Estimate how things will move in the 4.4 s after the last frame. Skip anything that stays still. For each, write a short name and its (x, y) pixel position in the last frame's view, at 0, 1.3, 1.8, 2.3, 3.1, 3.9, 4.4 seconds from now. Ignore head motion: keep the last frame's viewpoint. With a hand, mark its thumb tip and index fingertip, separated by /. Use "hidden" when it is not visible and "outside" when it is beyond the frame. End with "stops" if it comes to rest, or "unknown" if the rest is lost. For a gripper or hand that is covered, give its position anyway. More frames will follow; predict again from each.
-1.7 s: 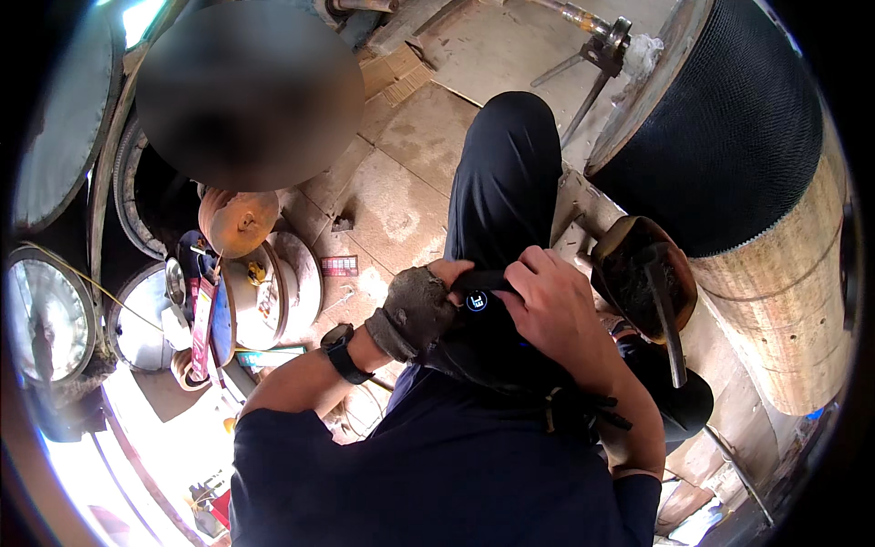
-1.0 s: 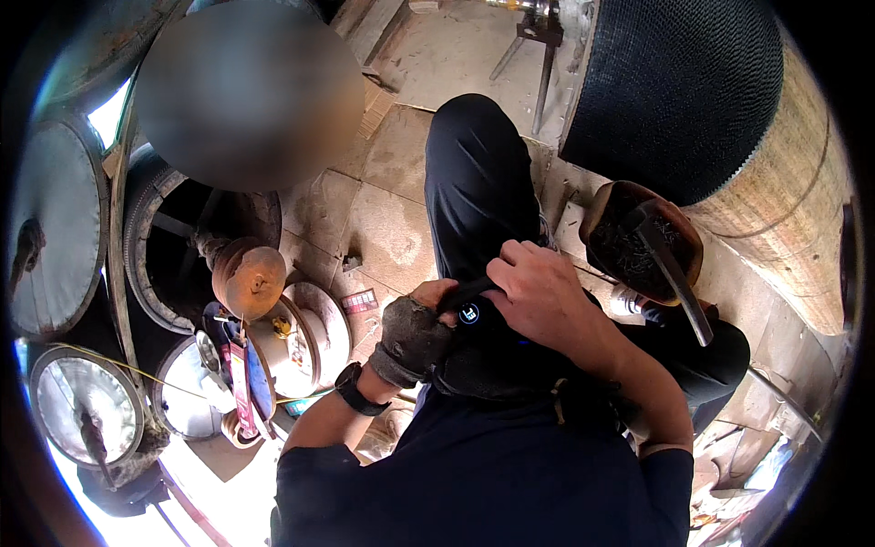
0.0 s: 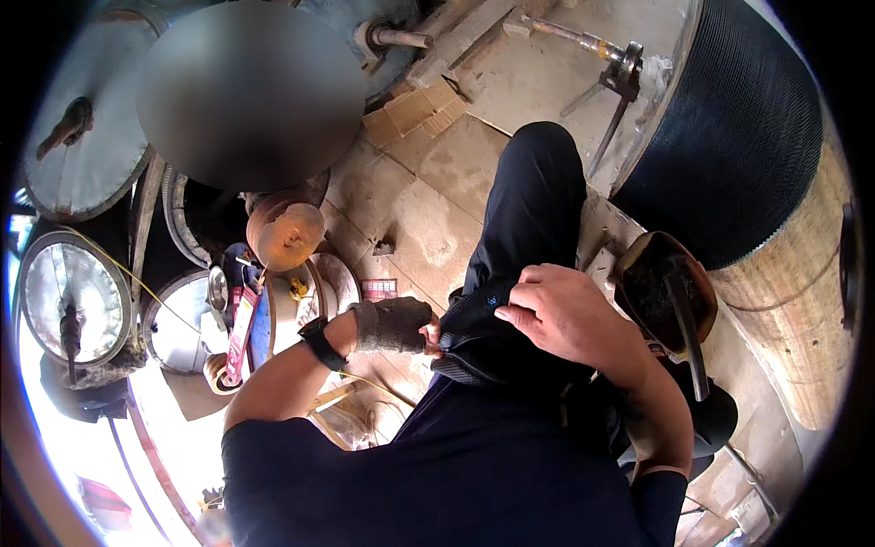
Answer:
left hand: (436, 354)/(433, 346) (493, 335)/(483, 292) (492, 336)/(480, 290) (489, 343)/(484, 300) (477, 320)/(483, 295) stops
right hand: (506, 314)/(528, 315) (625, 382)/(626, 378) (553, 337)/(562, 311) (530, 306)/(534, 308) (527, 307)/(532, 307) stops

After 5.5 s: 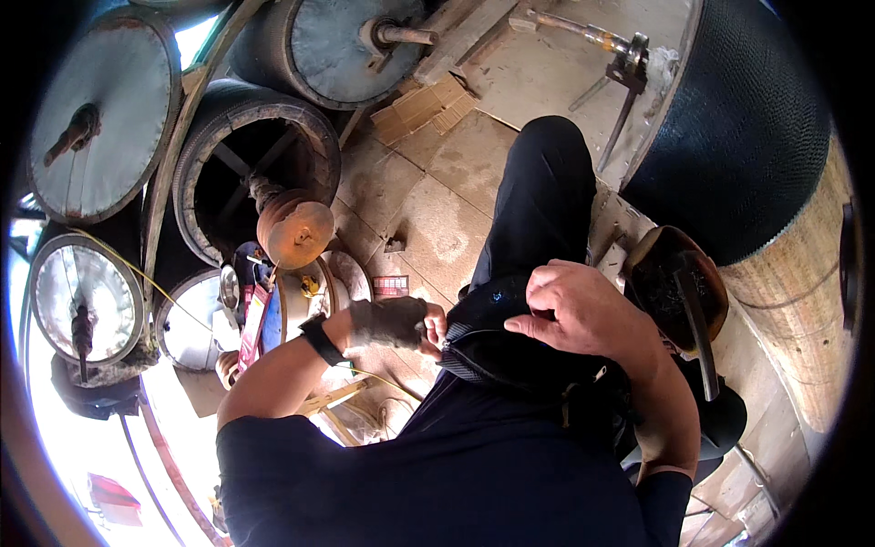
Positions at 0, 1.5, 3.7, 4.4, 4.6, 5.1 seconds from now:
white and yellow marker pen: hidden hidden hidden (243, 264) (225, 239) (684, 343)
left hand: (440, 353)/(439, 338) (423, 322)/(433, 317) (265, 240)/(268, 245) (249, 260)/(247, 275) (238, 247)/(241, 246) (631, 332)/(658, 318)
right hand: (520, 322)/(543, 317) (440, 329)/(439, 315) (472, 295)/(475, 293) (531, 273)/(531, 277) (537, 271)/(535, 273) (652, 348)/(650, 333)

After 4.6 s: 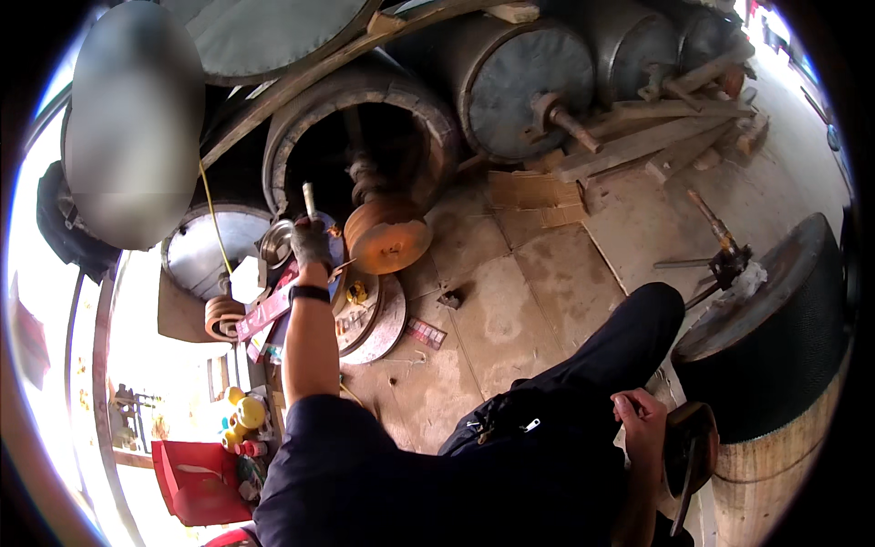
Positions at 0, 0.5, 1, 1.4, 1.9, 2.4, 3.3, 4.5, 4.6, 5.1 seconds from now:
white and yellow marker pen: (309, 201) (704, 477) (736, 530) hidden hidden hidden hidden hidden hidden (722, 544)
left hand: (318, 218)/(319, 218) (679, 462)/(701, 457) (726, 519)/(740, 511) unknown
right hand: (616, 398)/(612, 399) (692, 475)/(692, 466) (739, 523)/(738, 519) unknown

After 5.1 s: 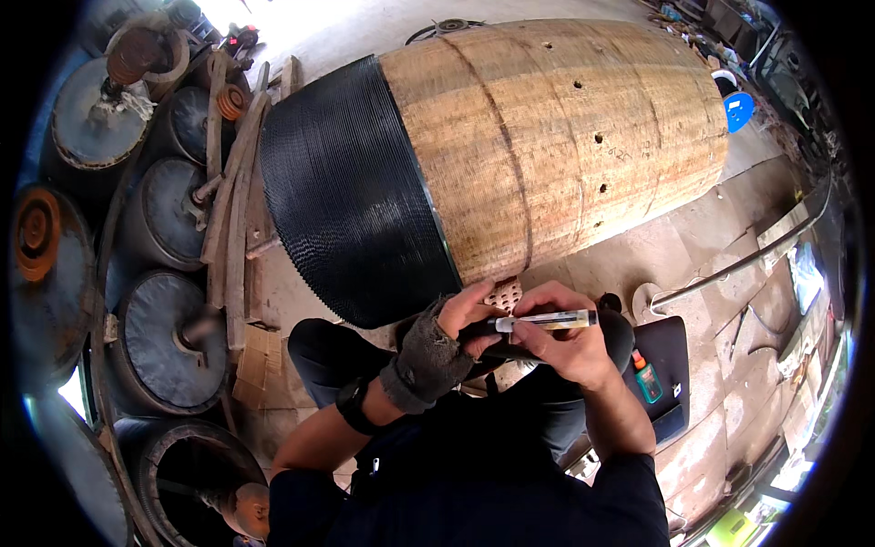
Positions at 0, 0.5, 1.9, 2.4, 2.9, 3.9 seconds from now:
white and yellow marker pen: (547, 323) (501, 323) hidden hidden hidden hidden
left hand: (498, 342)/(487, 285) (467, 354)/(468, 321) (283, 479)/(273, 469) (383, 489)/(386, 481) (390, 520)/(394, 510) (415, 402)/(411, 396)
right hand: (515, 329)/(520, 313) (475, 329)/(477, 322) (367, 491)/(365, 476) (398, 465)/(399, 458) (396, 454)/(403, 447) (459, 357)/(452, 351)

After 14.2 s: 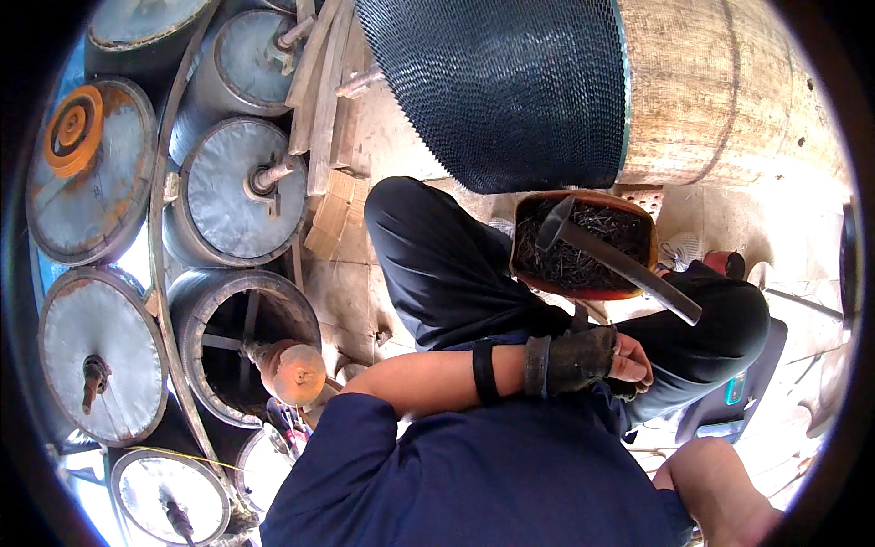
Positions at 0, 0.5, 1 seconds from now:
left hand: (643, 374)/(645, 381) (642, 374)/(646, 381) (639, 398)/(641, 396)

